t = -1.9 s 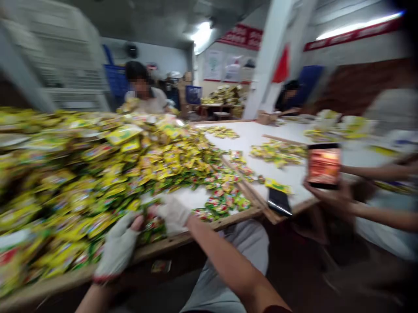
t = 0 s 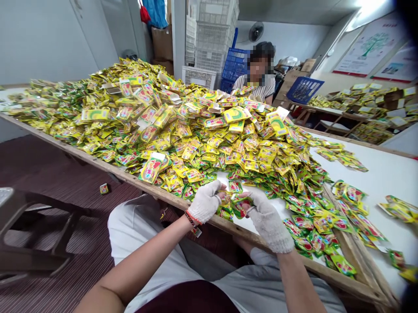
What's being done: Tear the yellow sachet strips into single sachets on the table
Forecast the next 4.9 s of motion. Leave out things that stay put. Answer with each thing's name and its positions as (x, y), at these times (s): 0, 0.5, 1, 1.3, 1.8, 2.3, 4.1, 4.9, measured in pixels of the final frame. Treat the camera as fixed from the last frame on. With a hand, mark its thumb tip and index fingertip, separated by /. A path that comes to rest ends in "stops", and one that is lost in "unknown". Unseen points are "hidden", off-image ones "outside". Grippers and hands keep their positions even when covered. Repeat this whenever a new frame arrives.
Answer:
small green and red sachets: (239, 205) (234, 195) (236, 198) (231, 192) (233, 200) (242, 192) hidden (233, 190)
left hand: (227, 194)/(228, 191) (236, 202)/(233, 192) (159, 171)/(146, 154) (199, 200)/(202, 181) (221, 203)/(224, 194) (226, 202)/(233, 188) (193, 173)/(188, 171) (231, 193)/(228, 191)
right hand: (242, 203)/(238, 197) (235, 197)/(233, 187) (234, 200)/(231, 195) (234, 190)/(232, 185) (240, 196)/(241, 195) (245, 200)/(243, 192) unknown

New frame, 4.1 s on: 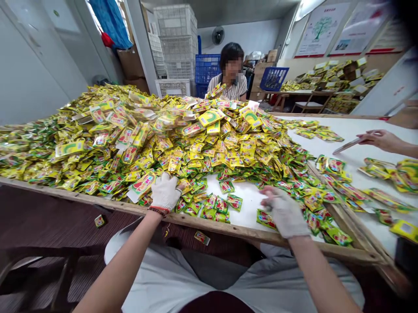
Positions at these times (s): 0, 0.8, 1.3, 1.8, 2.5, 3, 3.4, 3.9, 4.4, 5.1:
long yellow-green packet with white tab: (142, 186) (142, 186) (140, 187) (197, 191) (207, 202) (213, 210) (217, 212) (218, 204) (216, 202) hidden
small green and red sachets: hidden (220, 193) (225, 197) (204, 205) (231, 201) (228, 209) hidden hidden hidden hidden
left hand: (181, 185)/(175, 184) (217, 197)/(216, 195) (171, 190)/(165, 177) (190, 190)/(181, 178) (207, 211)/(205, 194) (211, 221)/(209, 203) (211, 220)/(213, 201) (224, 215)/(212, 189) (231, 208)/(220, 197) (202, 196)/(201, 198)

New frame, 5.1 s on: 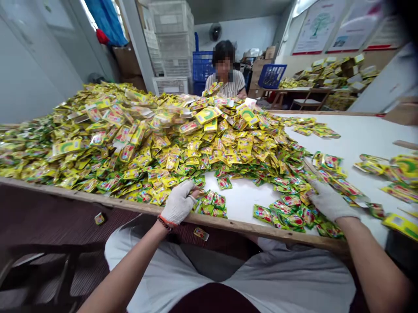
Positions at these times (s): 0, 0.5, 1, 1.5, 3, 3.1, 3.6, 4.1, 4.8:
small yellow sachet: hidden hidden (233, 188) (240, 184) (235, 184) (235, 184) (235, 197) (239, 198) hidden
yellow-green packet with red print: hidden hidden hidden hidden (209, 176) (211, 178) (222, 193) (228, 194) (230, 192)
left hand: (199, 190)/(199, 192) (181, 198)/(182, 199) (231, 187)/(229, 190) (229, 182)/(222, 179) (199, 184)/(200, 172) (200, 190)/(202, 177) (212, 206)/(216, 190) (211, 205)/(220, 190) (217, 207)/(221, 189)

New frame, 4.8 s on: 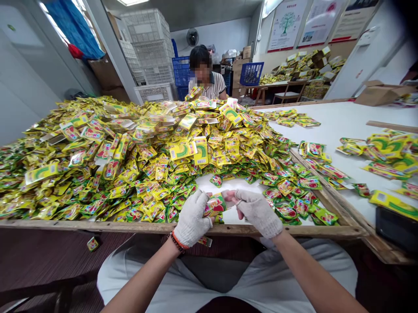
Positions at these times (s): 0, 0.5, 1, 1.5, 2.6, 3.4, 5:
yellow-green packet with red print: (216, 204) (229, 206) (302, 166) (346, 142) stops
yellow packet with green arc: (182, 150) (182, 150) (182, 150) (182, 150) (179, 152) (215, 180) (218, 204)
small yellow-green sachet: hidden hidden hidden (281, 189) (229, 194) (243, 188) hidden
left hand: (212, 216)/(213, 197) (223, 205)/(216, 209) (207, 192)/(207, 192) (209, 203)/(214, 199) (195, 166)/(195, 155) (214, 193)/(212, 177) (210, 213)/(219, 190)
right hand: (231, 201)/(224, 201) (229, 205)/(230, 208) unknown

